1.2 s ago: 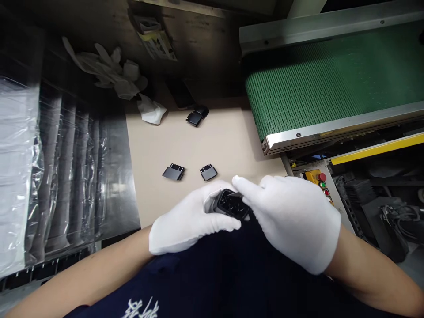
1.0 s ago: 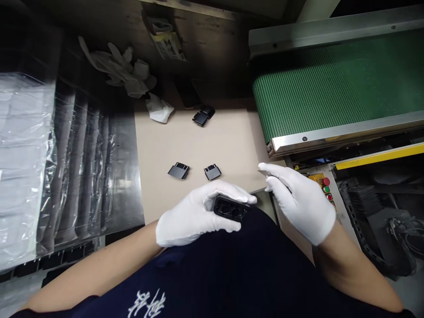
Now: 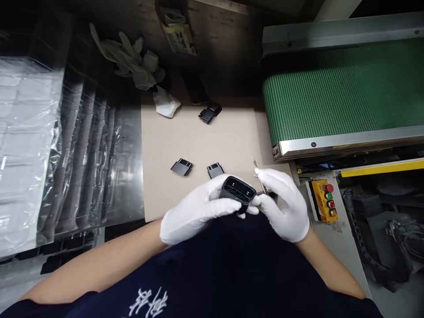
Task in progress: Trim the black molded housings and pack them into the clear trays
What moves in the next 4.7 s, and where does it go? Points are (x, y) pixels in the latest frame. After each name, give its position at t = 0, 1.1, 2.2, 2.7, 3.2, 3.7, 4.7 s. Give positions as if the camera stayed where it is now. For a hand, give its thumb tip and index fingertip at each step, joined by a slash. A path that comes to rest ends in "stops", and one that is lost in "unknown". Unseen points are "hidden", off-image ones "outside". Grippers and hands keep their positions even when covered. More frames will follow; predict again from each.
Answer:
black molded housing: (238, 192) (236, 201) (247, 193) (240, 179) (235, 136) stops
black molded housing: (207, 115) (207, 115) (207, 115) (207, 115) (207, 115) (211, 111) (263, 156)
black molded housing: (215, 109) (215, 109) (215, 109) (215, 109) (215, 109) (216, 108) (245, 165)
left hand: (245, 203)/(251, 194) (241, 180)/(247, 211) (237, 184)/(237, 207) (251, 186)/(246, 181) (240, 139)/(235, 136) (213, 116)/(209, 107) (250, 172)/(258, 158)
right hand: (263, 193)/(256, 174) (245, 206)/(230, 201) (258, 185)/(248, 199) (248, 183)/(241, 184) (250, 190)/(246, 187) (251, 183)/(245, 181) (257, 159)/(246, 151)

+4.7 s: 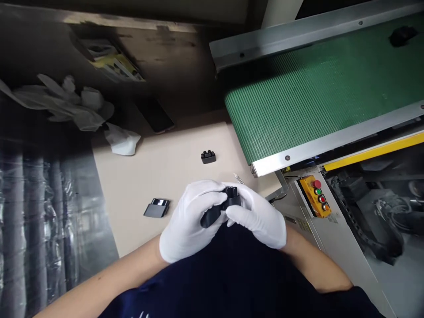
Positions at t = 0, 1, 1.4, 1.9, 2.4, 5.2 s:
black molded housing: (230, 198) (259, 262) (263, 262) (269, 264) (301, 251) hidden
black molded housing: (211, 215) (233, 272) (235, 272) (244, 276) (293, 254) hidden
left hand: (225, 209)/(226, 200) (260, 271)/(259, 240) (259, 268)/(262, 238) (263, 271)/(269, 243) (289, 249)/(299, 228) unknown
right hand: (220, 210)/(214, 190) (269, 256)/(246, 239) (270, 252)/(246, 233) (275, 255)/(252, 237) (290, 236)/(280, 233) unknown

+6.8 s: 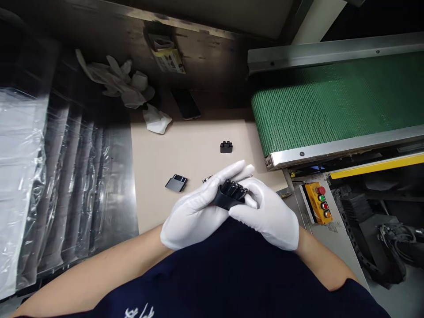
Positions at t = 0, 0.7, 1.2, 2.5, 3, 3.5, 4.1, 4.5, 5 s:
black molded housing: (230, 194) (231, 191) (234, 196) (243, 200) (241, 198) (243, 199) (244, 202) stops
left hand: (218, 176)/(241, 164) (222, 169)/(246, 163) (223, 174)/(248, 168) (239, 216)/(236, 208) (245, 217)/(245, 175) (246, 216)/(248, 176) (250, 219)/(250, 177) (246, 216)/(248, 179) (245, 242)/(251, 186)
right hand: (228, 208)/(234, 201) (228, 211)/(234, 200) (233, 212)/(239, 207) (229, 217)/(233, 205) (235, 208)/(231, 189) (235, 210)/(232, 191) (235, 213)/(233, 201) stops

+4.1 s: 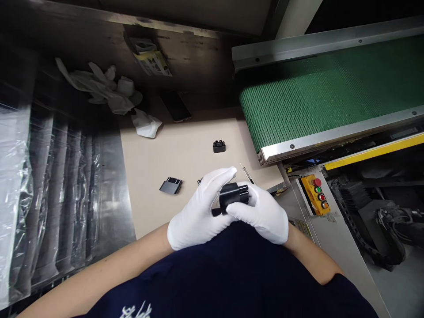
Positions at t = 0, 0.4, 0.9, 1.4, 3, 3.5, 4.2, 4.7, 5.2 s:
black molded housing: (233, 196) (232, 199) (233, 198) (235, 199) (226, 197) (212, 198) (216, 210) (217, 211) (211, 211)
left hand: (241, 213)/(237, 171) (238, 211)/(234, 173) (235, 235)/(238, 180) (223, 194)/(235, 191) (236, 209)/(231, 195) (232, 209)/(228, 191) (235, 219)/(224, 212) (233, 230)/(225, 212) (234, 227)/(224, 214)
right hand: (225, 207)/(223, 196) (223, 210)/(224, 200) (224, 209)/(227, 199) (221, 213)/(225, 206) (232, 187)/(226, 212) (245, 176)/(244, 171) (226, 208)/(238, 210) (239, 192)/(235, 211) (239, 218)/(211, 223)

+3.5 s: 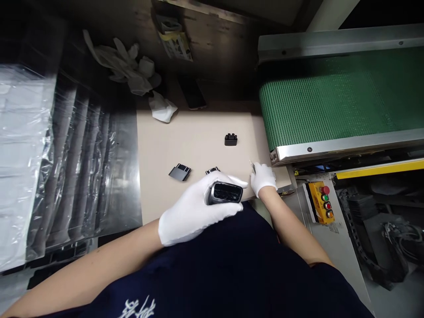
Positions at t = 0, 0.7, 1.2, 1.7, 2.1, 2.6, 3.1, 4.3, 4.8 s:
black molded housing: (226, 193) (227, 205) (231, 207) (225, 206) (233, 190) (207, 140) stops
black molded housing: (213, 171) (213, 171) (213, 171) (213, 171) (213, 171) (213, 171) (219, 175) (231, 185) (210, 226)
left hand: (245, 207)/(240, 187) (245, 216)/(233, 208) (244, 229)/(236, 208) (246, 226)/(236, 210) (238, 204)/(241, 185) (212, 145)/(209, 140) (211, 183)/(227, 177) (231, 184)/(226, 183) (213, 213)/(212, 210)
right hand: (253, 174)/(253, 168) (235, 204)/(248, 208) (254, 190)/(248, 209) (250, 217)/(222, 218) (240, 192)/(243, 195) (238, 189)/(237, 192) (241, 200)/(240, 202) (279, 235)/(276, 230) (276, 241)/(281, 243)

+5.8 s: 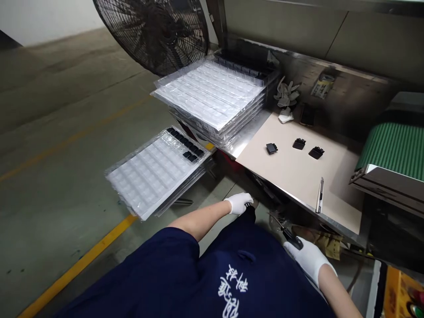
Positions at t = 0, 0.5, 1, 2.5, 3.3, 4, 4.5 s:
black molded housing: (248, 204) (246, 196) (251, 193) (343, 240) (338, 245) (323, 235) (317, 231)
black air blow gun with long nozzle: (291, 238) (288, 235) (288, 232) (357, 266) (358, 260) (330, 254) (339, 256)
left hand: (252, 202)/(253, 199) (251, 194)/(251, 192) (254, 191)/(253, 189) (321, 243)/(330, 245) (325, 250)/(323, 243) (320, 243)/(313, 227) (287, 205)/(311, 232)
right hand: (286, 244)/(287, 250) (282, 240)/(283, 243) (284, 241)/(286, 246) (323, 255)/(319, 248) (327, 249)/(329, 244) (308, 247)/(308, 246) (311, 246)/(311, 242)

